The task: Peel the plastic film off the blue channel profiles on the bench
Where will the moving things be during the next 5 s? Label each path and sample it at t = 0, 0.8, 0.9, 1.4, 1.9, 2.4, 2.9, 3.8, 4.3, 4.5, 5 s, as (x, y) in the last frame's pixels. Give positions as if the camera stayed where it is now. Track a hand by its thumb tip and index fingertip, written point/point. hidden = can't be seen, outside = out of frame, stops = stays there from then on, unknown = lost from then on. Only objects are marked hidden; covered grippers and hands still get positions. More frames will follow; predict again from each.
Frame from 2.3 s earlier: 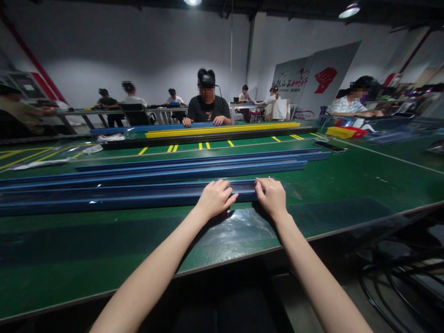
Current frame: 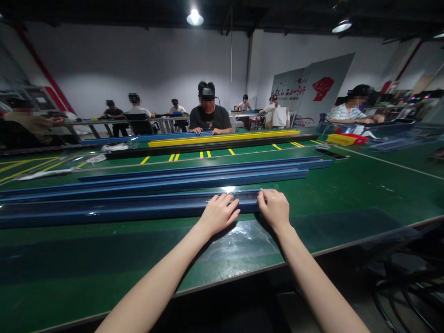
long blue channel profile with clear film: (139, 208) (141, 208) (142, 207) (144, 208) (146, 207) (145, 207) (143, 207) (146, 209) stops
left hand: (239, 211)/(239, 203) (236, 206)/(231, 206) (236, 207)/(231, 206) (237, 209)/(238, 201) (236, 209)/(238, 201) (232, 207)/(237, 201) (232, 208)/(237, 201) (250, 206)/(245, 201) (246, 206)/(243, 204) stops
right hand: (261, 193)/(259, 197) (268, 191)/(264, 195) (267, 192)/(264, 195) (267, 192)/(264, 195) (268, 192)/(264, 196) (267, 192)/(264, 195) (272, 190)/(266, 192) (277, 185)/(279, 195) unknown

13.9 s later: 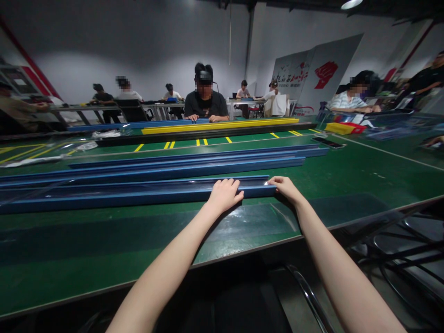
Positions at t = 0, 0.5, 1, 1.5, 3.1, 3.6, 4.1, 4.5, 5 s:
left hand: (242, 192)/(237, 188) (243, 193)/(236, 189) (243, 192)/(236, 189) (243, 192)/(235, 189) (231, 195)/(225, 192) stops

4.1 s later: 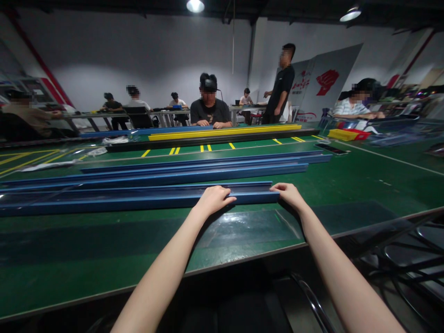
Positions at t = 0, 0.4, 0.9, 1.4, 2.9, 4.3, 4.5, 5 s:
left hand: (235, 198)/(227, 199) (236, 199)/(229, 197) (235, 199)/(226, 198) (231, 199)/(227, 196) (224, 199)/(217, 197) (225, 199)/(221, 197) stops
right hand: (271, 189)/(271, 192) (271, 189)/(271, 192) (272, 190)/(271, 192) (275, 177)/(273, 186) (231, 186)/(236, 192) (247, 182)/(251, 190) stops

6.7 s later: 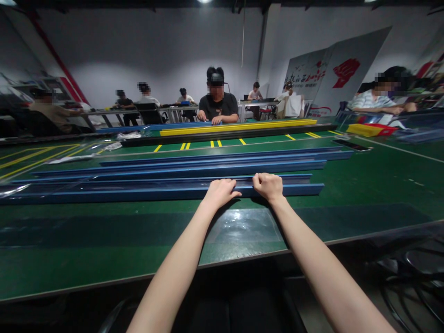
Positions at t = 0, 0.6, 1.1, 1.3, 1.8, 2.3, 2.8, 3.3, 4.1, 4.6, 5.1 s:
long blue channel profile with clear film: (162, 191) (168, 191) (170, 191) (172, 190) (175, 191) (175, 191) (175, 191) (176, 190) (177, 190) (186, 190) (194, 191)
right hand: (257, 175)/(257, 182) (271, 173)/(271, 181) (257, 175)/(258, 182) (262, 174)/(262, 181) (272, 172)/(271, 181) (271, 172)/(271, 180) (271, 172)/(271, 180) (268, 173)/(269, 182) (250, 177)/(253, 185) (266, 173)/(267, 181) (277, 173)/(277, 181)

